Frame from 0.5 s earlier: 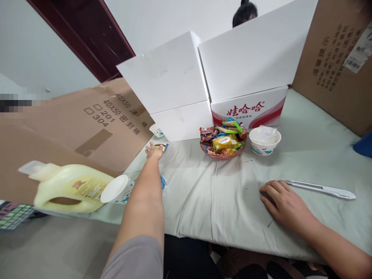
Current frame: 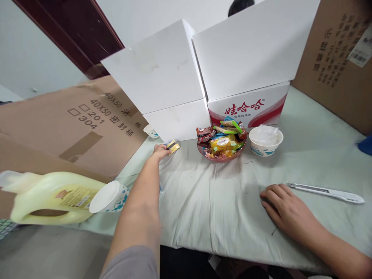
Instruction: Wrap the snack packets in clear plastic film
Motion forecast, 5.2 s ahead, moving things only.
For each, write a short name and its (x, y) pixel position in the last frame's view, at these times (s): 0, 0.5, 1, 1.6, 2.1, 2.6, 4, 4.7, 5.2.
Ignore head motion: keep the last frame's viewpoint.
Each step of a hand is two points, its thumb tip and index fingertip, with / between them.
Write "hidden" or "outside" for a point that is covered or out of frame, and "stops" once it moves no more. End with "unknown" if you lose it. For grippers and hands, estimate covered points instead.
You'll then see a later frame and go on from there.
clear plastic film: (173, 146) (197, 171) (261, 198) (255, 196) (256, 195) (262, 196) (253, 212) stops
yellow and blue snack packets: (173, 146) (197, 170) (261, 196) (258, 194) (268, 194) (261, 197) (211, 123) (214, 132) (214, 132)
white utility knife: (327, 193) (327, 193) (304, 185) outside stops
left hand: (170, 148)/(168, 148) (190, 180)/(191, 183) (239, 213)/(244, 213) (230, 198)/(230, 196) (214, 188)/(220, 192) (204, 195)/(209, 198) (204, 113)/(206, 110) (238, 170)/(240, 170) (216, 192)/(215, 189)
right hand: (263, 201)/(261, 199) (273, 206)/(266, 199) (299, 185)/(292, 180) (285, 185)/(283, 176) (290, 184)/(288, 186) (323, 208)/(315, 210) (277, 234)/(274, 223) (279, 236)/(272, 222) (277, 236)/(268, 223)

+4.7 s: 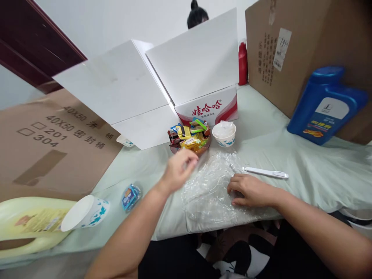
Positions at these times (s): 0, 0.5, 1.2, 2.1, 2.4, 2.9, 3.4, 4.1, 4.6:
clear plastic film: (212, 191) (212, 188) (213, 177) (213, 188) (213, 185) (215, 187) (213, 184) (216, 185) (213, 182)
left hand: (195, 160)/(198, 160) (185, 183)/(186, 181) (188, 191)/(184, 192) (187, 185)/(189, 185) (186, 184)/(189, 185) (184, 182)/(187, 183) (181, 180)/(181, 176) (213, 208)/(212, 181) (184, 206)/(187, 205)
right hand: (232, 204)/(229, 196) (229, 204)/(226, 196) (252, 218)/(233, 195) (239, 170)/(239, 172) (235, 179)/(234, 167) (242, 168)/(241, 167) (237, 166)/(241, 168) (223, 199)/(218, 175) (243, 194)/(243, 193)

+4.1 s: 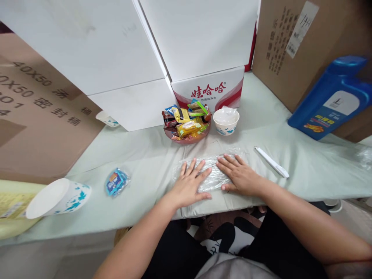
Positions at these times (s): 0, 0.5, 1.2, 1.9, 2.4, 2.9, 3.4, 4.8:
clear plastic film: (213, 174) (212, 171) (213, 175) (216, 175) (221, 191) (209, 179) (205, 184) (214, 186)
left hand: (209, 196)/(210, 170) (179, 193)/(183, 193) (181, 169)/(181, 167) (208, 194)/(208, 173) (228, 215)/(233, 206) (213, 188)/(210, 182) (206, 180)/(200, 171) (209, 180)/(213, 170)
right hand: (220, 188)/(216, 164) (242, 183)/(242, 182) (244, 169)/(243, 170) (236, 175)/(232, 162) (234, 203)/(224, 196) (223, 184)/(216, 171) (217, 210)/(210, 176) (224, 196)/(223, 198)

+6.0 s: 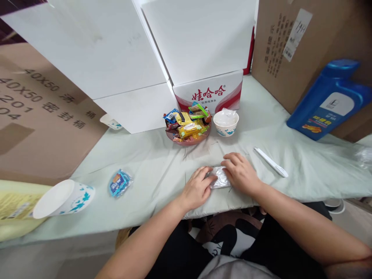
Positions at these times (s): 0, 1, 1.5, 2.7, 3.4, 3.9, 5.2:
clear plastic film: (220, 177) (232, 101) (229, 118) stops
light blue snack packet: (119, 184) (119, 184) (119, 184) (217, 170) (222, 176) (215, 158) (220, 167)
clear plastic film: (120, 184) (120, 184) (120, 184) (216, 170) (220, 174) (213, 157) (216, 164)
white utility knife: (271, 162) (271, 162) (271, 162) (240, 155) (262, 160) stops
left hand: (208, 185)/(218, 179) (228, 110)/(227, 111) (217, 152)/(216, 143) (216, 181)/(209, 169) (213, 177)/(218, 168) (185, 160)/(182, 163) (192, 170)/(195, 172)
right hand: (223, 169)/(220, 167) (221, 174)/(221, 171) (223, 174)/(222, 172) (245, 158)/(237, 154) (219, 182)/(215, 162) (251, 150)/(248, 148) (239, 157)/(233, 154)

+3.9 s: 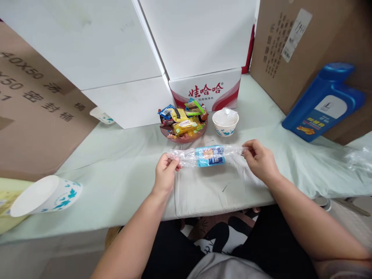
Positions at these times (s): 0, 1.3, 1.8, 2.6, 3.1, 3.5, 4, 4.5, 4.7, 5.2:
light blue snack packet: (210, 157) (214, 166) (214, 166) (215, 169) (207, 177) (207, 177) (207, 177) (207, 177) (207, 177) (210, 178)
clear plastic film: (207, 156) (210, 162) (209, 165) (212, 167) (211, 188) (206, 170) (205, 176) (203, 170) (203, 171) (200, 168)
left hand: (179, 158)/(176, 161) (186, 168)/(189, 170) (182, 164)/(186, 164) (187, 164)/(189, 166) (191, 193)/(195, 189) (183, 161)/(183, 161) (185, 189)/(188, 175) (172, 159)/(177, 156) (172, 157)/(176, 155) (209, 185)/(201, 175)
right hand: (246, 150)/(243, 148) (234, 156)/(228, 153) (235, 154)/(232, 155) (243, 159)/(237, 160) (248, 208)/(245, 205) (234, 201)/(232, 186) (220, 207)/(213, 209) (214, 187)/(213, 162) (214, 190)/(214, 161) (212, 192)/(214, 158)

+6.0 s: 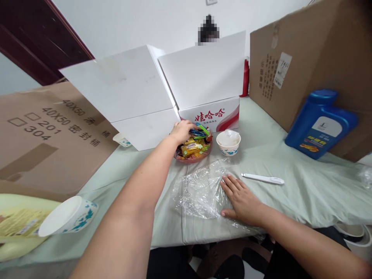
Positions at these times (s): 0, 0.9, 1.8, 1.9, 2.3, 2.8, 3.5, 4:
clear plastic film: (206, 191) (210, 196) (214, 203) (215, 202) (213, 190) (212, 189) (212, 191) (213, 187)
left hand: (190, 134)/(197, 128) (181, 235)/(188, 238) (187, 217)/(186, 228) (191, 208)/(185, 219) (193, 202)/(193, 182) (191, 193)/(188, 185) (186, 183)/(184, 193) (185, 182)/(185, 177)
right hand: (220, 214)/(220, 183) (223, 207)/(223, 182) (244, 205)/(242, 211) (240, 186)/(237, 189) (235, 170)/(235, 172) (236, 178)/(233, 173) (236, 173)/(239, 174) (236, 171)/(239, 172)

